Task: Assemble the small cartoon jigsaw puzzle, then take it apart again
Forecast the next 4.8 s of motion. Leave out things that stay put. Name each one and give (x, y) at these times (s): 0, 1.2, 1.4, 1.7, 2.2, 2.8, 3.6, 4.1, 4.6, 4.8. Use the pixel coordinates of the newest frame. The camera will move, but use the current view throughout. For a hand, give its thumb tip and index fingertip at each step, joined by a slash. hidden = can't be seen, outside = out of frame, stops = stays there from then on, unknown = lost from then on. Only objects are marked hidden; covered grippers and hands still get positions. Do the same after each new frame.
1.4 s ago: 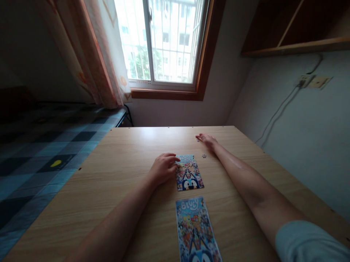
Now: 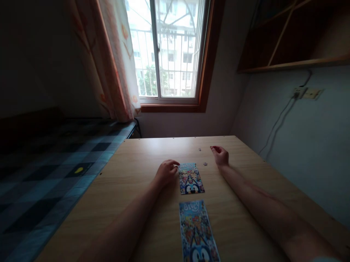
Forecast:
small jigsaw piece: (211, 147) (189, 171) (192, 165) (187, 169) (186, 171) (186, 171) (184, 174) (184, 175) hidden hidden
left hand: (175, 168)/(180, 166) (184, 170)/(185, 172) (183, 170)/(184, 171) (183, 171)/(183, 171) (183, 172)/(184, 174) (185, 172)/(187, 169) (183, 175)/(184, 174) (184, 175)/(184, 175) (182, 175)/(184, 177) (183, 175)/(185, 178)
right hand: (211, 147)/(212, 147) (190, 169)/(190, 169) (193, 166)/(191, 167) (189, 170)/(190, 171) (188, 171)/(188, 172) (189, 172)/(186, 162) (193, 166)/(189, 166) (192, 170)/(188, 170) (189, 176)/(189, 178) (190, 175)/(188, 176)

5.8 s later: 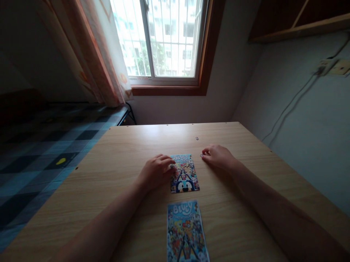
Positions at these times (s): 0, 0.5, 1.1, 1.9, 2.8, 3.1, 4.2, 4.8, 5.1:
small jigsaw piece: (202, 155) (201, 162) (189, 166) (192, 162) (194, 165) (194, 164) (199, 162) stops
right hand: (203, 156)/(204, 157) (202, 161)/(203, 161) (197, 167)/(190, 165) (197, 164)/(192, 162) (194, 167)/(191, 162) (195, 167)/(191, 163) (201, 163)/(198, 161) (198, 163)/(197, 161) (198, 162)/(195, 160)

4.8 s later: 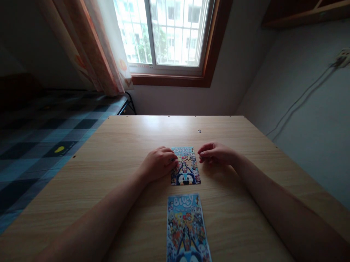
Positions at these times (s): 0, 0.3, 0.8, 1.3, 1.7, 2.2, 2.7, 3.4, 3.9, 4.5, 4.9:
small jigsaw piece: (200, 156) (200, 158) (198, 157) (188, 160) (187, 162) hidden hidden hidden hidden hidden hidden
left hand: (177, 161)/(177, 163) (178, 161)/(177, 162) (182, 163)/(182, 160) (184, 172)/(185, 158) (184, 172)/(185, 159) (184, 172)/(185, 158) (184, 172)/(191, 160) (174, 151)/(177, 144) (172, 150)/(175, 144) (173, 151)/(176, 145) (176, 156)/(179, 148)
right hand: (200, 156)/(198, 154) (200, 156)/(196, 153) (198, 157)/(196, 155) (192, 162)/(188, 162) (192, 162)/(187, 162) (191, 155)/(189, 153) (203, 143)/(203, 136) (198, 133)/(200, 130) (200, 132)/(200, 131) (199, 131)/(201, 131) (199, 136)/(198, 136)

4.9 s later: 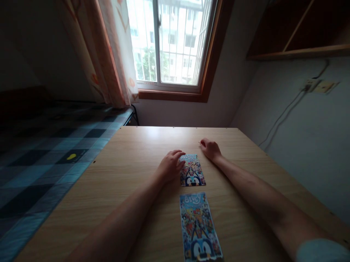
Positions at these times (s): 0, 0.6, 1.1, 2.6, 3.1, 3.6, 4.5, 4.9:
small cartoon jigsaw puzzle: (191, 170) (191, 170) (191, 170) (191, 170) (191, 170) (191, 170) (194, 163) (195, 160)
small jigsaw piece: (200, 143) (201, 149) (196, 154) (197, 162) hidden hidden hidden hidden
left hand: (183, 161)/(186, 155) (184, 162)/(187, 160) (188, 161)/(187, 161) (189, 171)/(196, 167) (189, 172)/(196, 167) (189, 172)/(192, 168) (177, 153)/(176, 148) (177, 153)/(176, 148)
right hand: (202, 144)/(201, 145) (201, 152)/(199, 151) (194, 161)/(191, 158) (198, 165)/(195, 167) (199, 162)/(194, 158) (197, 165)/(190, 156) (194, 162)/(192, 159) (190, 174)/(186, 164)

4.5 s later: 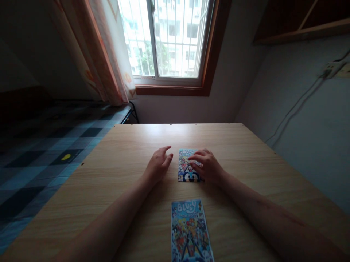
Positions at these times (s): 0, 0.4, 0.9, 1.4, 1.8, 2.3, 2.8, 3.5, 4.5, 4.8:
small cartoon jigsaw puzzle: (190, 165) (190, 162) (224, 152) (241, 140) (242, 136) stops
Bluey reference picture sheet: (190, 234) (190, 234) (190, 234) (190, 234) (190, 234) (190, 234) (188, 237) (259, 157) (271, 160) (271, 160)
left hand: (171, 154)/(171, 147) (171, 153)/(171, 147) (170, 153)/(173, 148) (171, 153)/(174, 151) (172, 153)/(175, 152) (174, 156)/(175, 153) (174, 157)/(176, 153) (174, 157)/(176, 155) stops
right hand: (190, 163)/(188, 160) (185, 177)/(181, 166) (219, 162)/(214, 155) (245, 150)/(242, 146) (242, 145)/(241, 141) (231, 161)/(232, 149) outside/(196, 242) (264, 162)/(260, 157) (212, 179)/(211, 161) (185, 168)/(187, 155)

